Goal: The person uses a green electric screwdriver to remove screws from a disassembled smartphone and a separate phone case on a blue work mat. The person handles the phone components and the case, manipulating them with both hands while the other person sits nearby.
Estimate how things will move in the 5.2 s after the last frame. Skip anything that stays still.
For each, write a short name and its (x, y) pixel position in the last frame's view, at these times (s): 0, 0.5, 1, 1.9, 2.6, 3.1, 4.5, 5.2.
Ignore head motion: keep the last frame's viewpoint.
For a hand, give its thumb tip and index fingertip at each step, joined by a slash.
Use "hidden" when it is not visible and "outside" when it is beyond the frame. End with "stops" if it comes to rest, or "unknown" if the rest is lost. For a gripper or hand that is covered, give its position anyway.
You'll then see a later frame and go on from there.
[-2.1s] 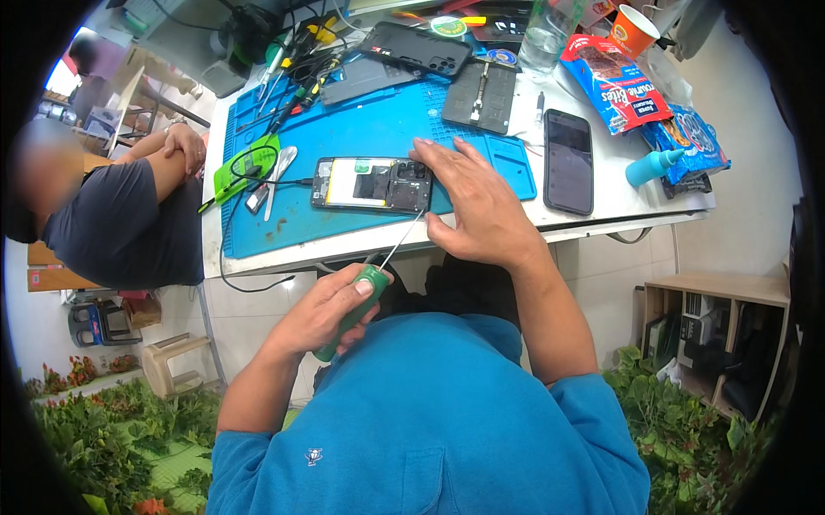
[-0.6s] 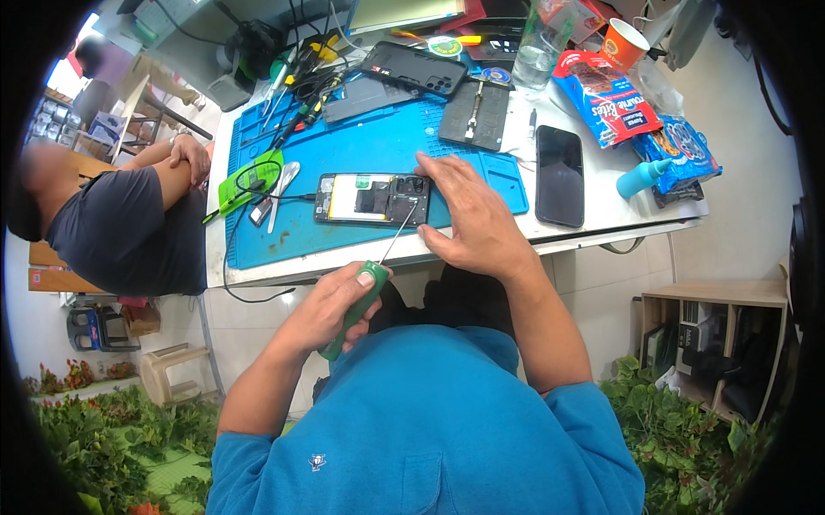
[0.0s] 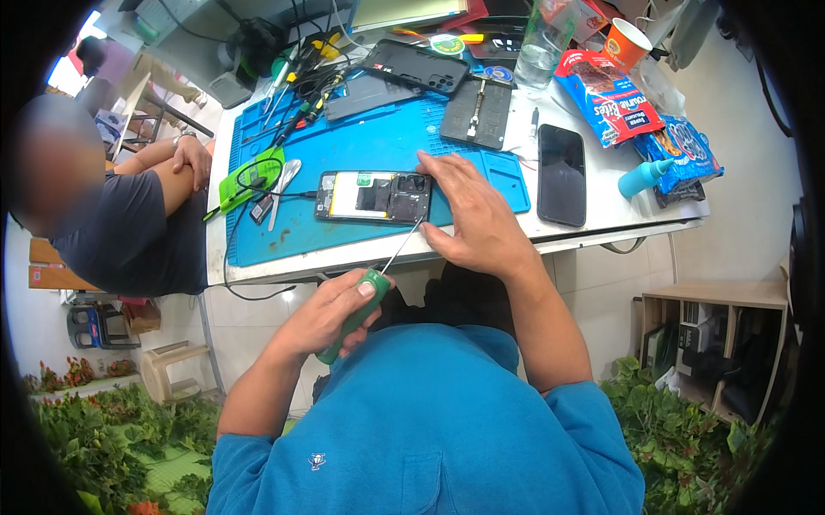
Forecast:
green electric screwdriver: (360, 306) (363, 301) (371, 295) (386, 294) (397, 293) (395, 297) (401, 295) (395, 300)
left hand: (372, 283)/(391, 286) (372, 270)/(393, 277) (380, 262)/(402, 276) (390, 258)/(413, 271) (397, 253)/(425, 268) (394, 257)/(424, 270) (398, 255)/(430, 267) (403, 269)/(428, 274)
right hand: (426, 226)/(422, 154) (427, 226)/(424, 153) (428, 226)/(429, 144) (427, 226)/(433, 144) (429, 226)/(432, 142) (427, 226)/(433, 145) (430, 226)/(435, 144) (443, 221)/(425, 172)

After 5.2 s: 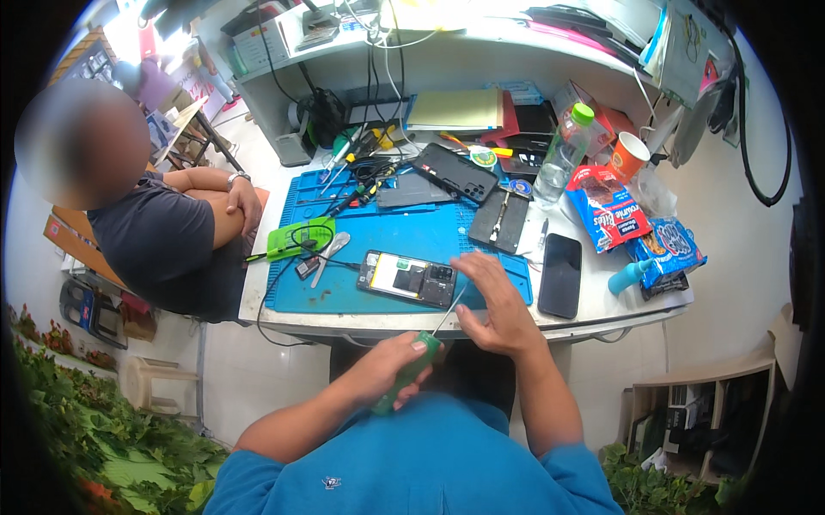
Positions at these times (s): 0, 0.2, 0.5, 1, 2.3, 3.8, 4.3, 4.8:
green electric screwdriver: (412, 366) (391, 362) (367, 409) (322, 369) (371, 380) (327, 367) (332, 369) (334, 368)
left hand: (425, 341)/(442, 349) (399, 376)/(405, 357) (369, 426)/(388, 403) (326, 349)/(350, 352) (375, 353)/(395, 359) (329, 348)/(340, 347) (336, 358)/(345, 356) (337, 358)/(349, 351)
right hand: (461, 307)/(454, 265) (463, 345)/(466, 339) (465, 428)/(468, 423) (459, 394)/(468, 387) (448, 306)/(449, 254) (451, 315)/(452, 271) stops

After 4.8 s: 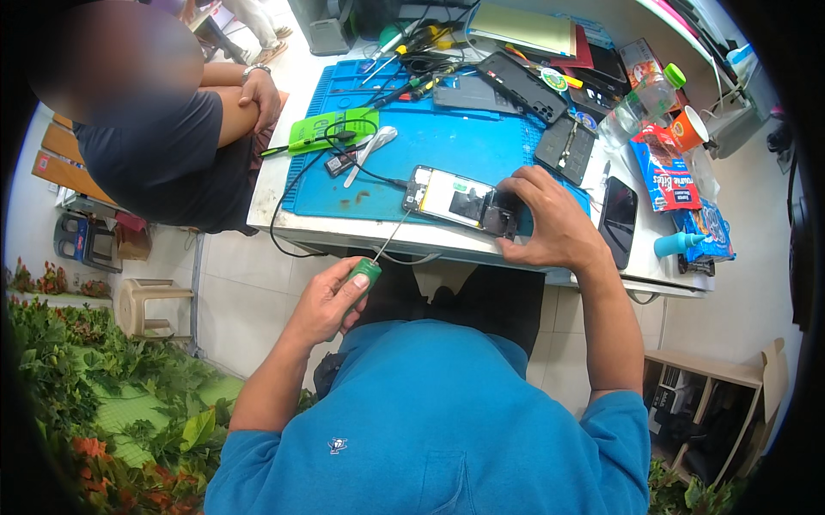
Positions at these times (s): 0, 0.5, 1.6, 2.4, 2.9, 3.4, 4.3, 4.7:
green electric screwdriver: (357, 287) (357, 287) (381, 290) (387, 291) (393, 291) (396, 290) (403, 289) (403, 289)
left hand: (363, 275)/(374, 267) (363, 277)/(374, 270) (387, 283)/(397, 275) (391, 287)/(402, 276) (396, 289)/(406, 278) (400, 290)/(409, 278) (409, 288)/(418, 279) (409, 291)/(417, 278)

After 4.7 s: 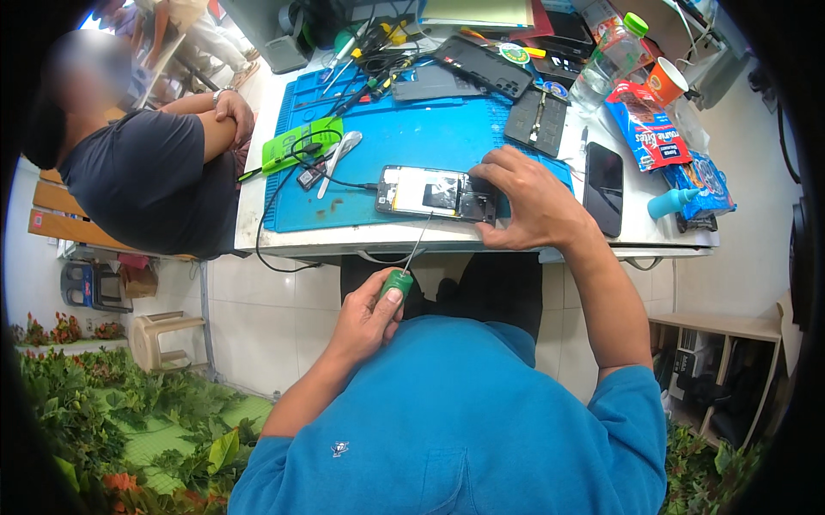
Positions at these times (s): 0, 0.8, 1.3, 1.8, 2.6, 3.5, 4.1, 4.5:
green electric screwdriver: (393, 288) (399, 291) (396, 288) (397, 288) (399, 287) (410, 289) stops

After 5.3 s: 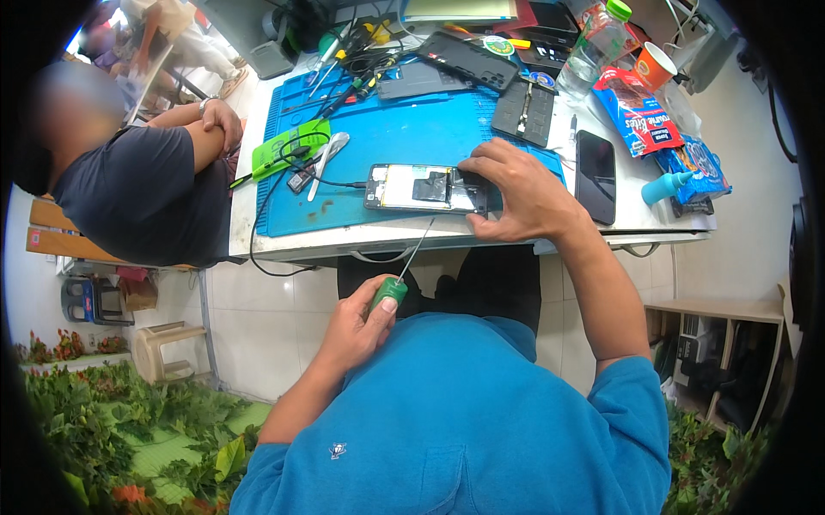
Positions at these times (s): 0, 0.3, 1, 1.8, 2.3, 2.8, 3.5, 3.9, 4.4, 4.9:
green electric screwdriver: (388, 296) (392, 283) (402, 288) (351, 287) (344, 287) (335, 272) (318, 275) (309, 255) (311, 260) (311, 265)
left hand: (392, 296)/(399, 281) (398, 289)/(403, 274) (408, 290)/(411, 272) (353, 283)/(363, 273) (344, 281)/(356, 273) (338, 269)/(348, 262) (327, 274)/(327, 259) (318, 259)/(315, 237) (322, 262)/(309, 249) (322, 267)/(308, 252)

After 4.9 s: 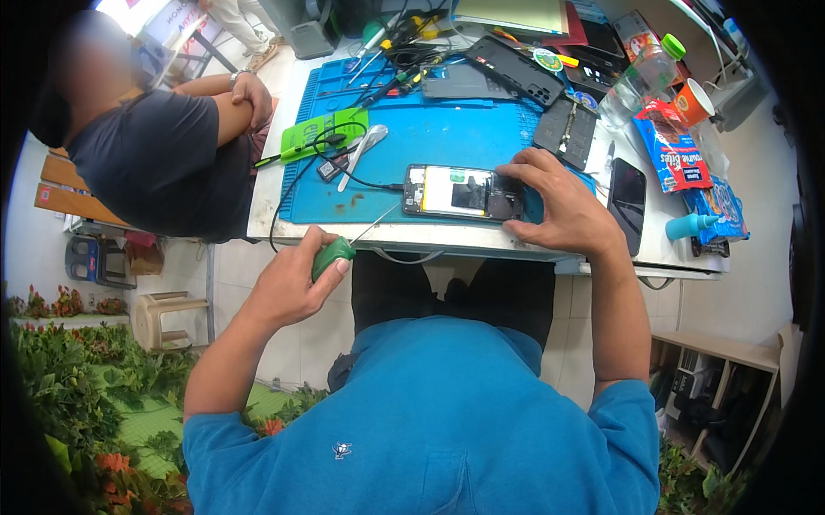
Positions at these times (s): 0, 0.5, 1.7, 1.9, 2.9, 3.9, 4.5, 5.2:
green electric screwdriver: (333, 257) (333, 260) (357, 302) (348, 326) (344, 297) (359, 294) (383, 317) (372, 313)
left hand: (344, 261)/(330, 244) (345, 265)/(332, 247) (371, 315)/(367, 284) (365, 347)/(369, 314) (342, 285)/(370, 252) (360, 279)/(381, 252) (380, 282)/(410, 283) (366, 274)/(399, 277)
right hand: (513, 225)/(504, 171) (514, 224)/(505, 170) (457, 299)/(448, 241) (454, 337)/(467, 326) (477, 331)/(471, 299) (505, 254)/(510, 231) (509, 235)/(517, 178) (506, 239)/(517, 187)

